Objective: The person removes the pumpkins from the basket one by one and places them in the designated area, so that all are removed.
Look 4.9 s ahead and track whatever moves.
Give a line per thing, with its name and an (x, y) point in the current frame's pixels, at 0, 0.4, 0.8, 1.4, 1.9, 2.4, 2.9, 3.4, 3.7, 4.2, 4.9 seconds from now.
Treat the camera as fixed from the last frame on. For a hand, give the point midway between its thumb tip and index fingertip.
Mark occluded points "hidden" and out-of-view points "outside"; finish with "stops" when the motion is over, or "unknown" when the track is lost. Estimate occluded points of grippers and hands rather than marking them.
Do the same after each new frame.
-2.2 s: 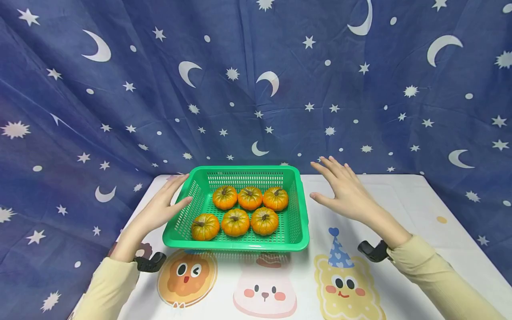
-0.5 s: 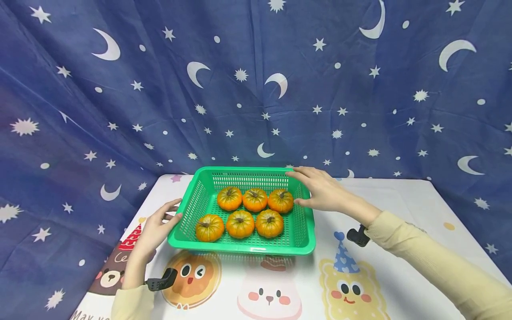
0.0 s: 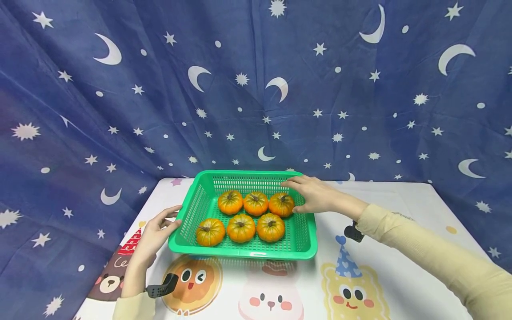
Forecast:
small orange pumpkin: (282, 204) (282, 204) (282, 204) (279, 205) (279, 206) (278, 206) (278, 206) (278, 202) (279, 199) (291, 195) (317, 190)
right hand: (286, 198) (280, 200) (277, 202) (275, 205) (276, 207) (276, 208) (276, 209) (276, 204) (276, 200) (288, 197) (313, 191)

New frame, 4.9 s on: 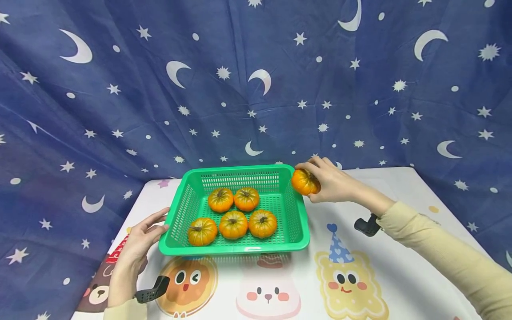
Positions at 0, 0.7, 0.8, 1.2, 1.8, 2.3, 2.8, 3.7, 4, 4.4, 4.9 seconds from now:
small orange pumpkin: (306, 181) (320, 185) (320, 185) (319, 190) (319, 197) (320, 198) stops
right hand: (302, 182) (317, 185) (317, 186) (318, 191) (318, 197) (319, 198) (317, 196) (319, 189) (315, 185) (304, 184) (289, 188)

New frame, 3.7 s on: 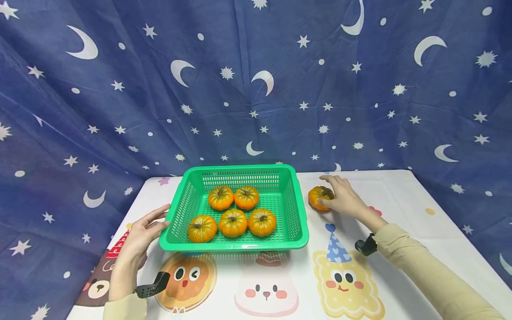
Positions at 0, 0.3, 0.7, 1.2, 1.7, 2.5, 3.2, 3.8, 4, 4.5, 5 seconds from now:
right hand: (319, 189) (315, 185) (304, 183) (289, 187) (272, 188) (252, 186) (241, 191) (238, 196) (238, 196) (238, 198) (238, 201)

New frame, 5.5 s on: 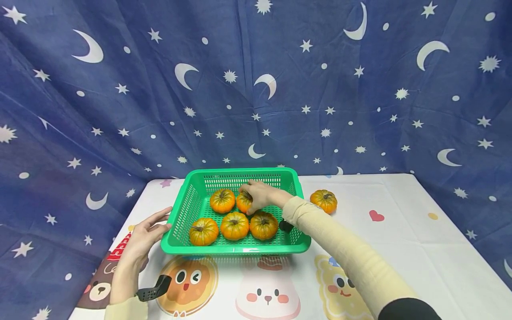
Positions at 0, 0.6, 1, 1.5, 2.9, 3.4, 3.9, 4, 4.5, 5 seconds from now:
small orange pumpkin: (246, 202) (246, 198) (250, 197) (256, 202) (295, 193) (311, 192) (324, 198) (326, 199) (336, 200) (345, 201)
right hand: (241, 203) (241, 199) (245, 199) (250, 205) (290, 195) (306, 194) (320, 198) (321, 199) (332, 201) (342, 201)

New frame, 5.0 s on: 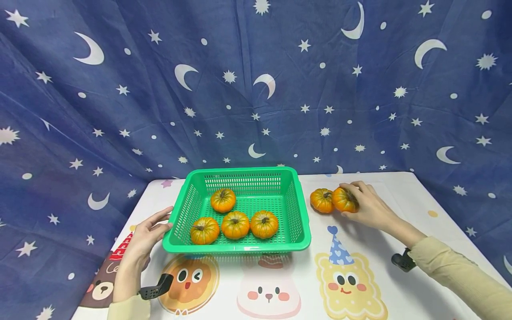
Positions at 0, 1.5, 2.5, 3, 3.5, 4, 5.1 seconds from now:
right hand: (341, 200) (344, 200) (347, 198) (345, 193) (336, 186) (320, 180) (286, 173)

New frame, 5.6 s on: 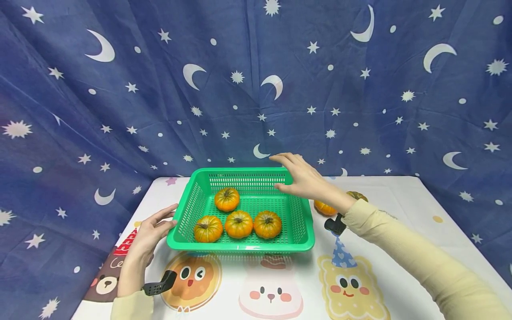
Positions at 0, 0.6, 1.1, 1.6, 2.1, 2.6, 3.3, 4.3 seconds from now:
right hand: (271, 172) (248, 174) (234, 179) (225, 187) (221, 190) (222, 192) (221, 200) (220, 201)

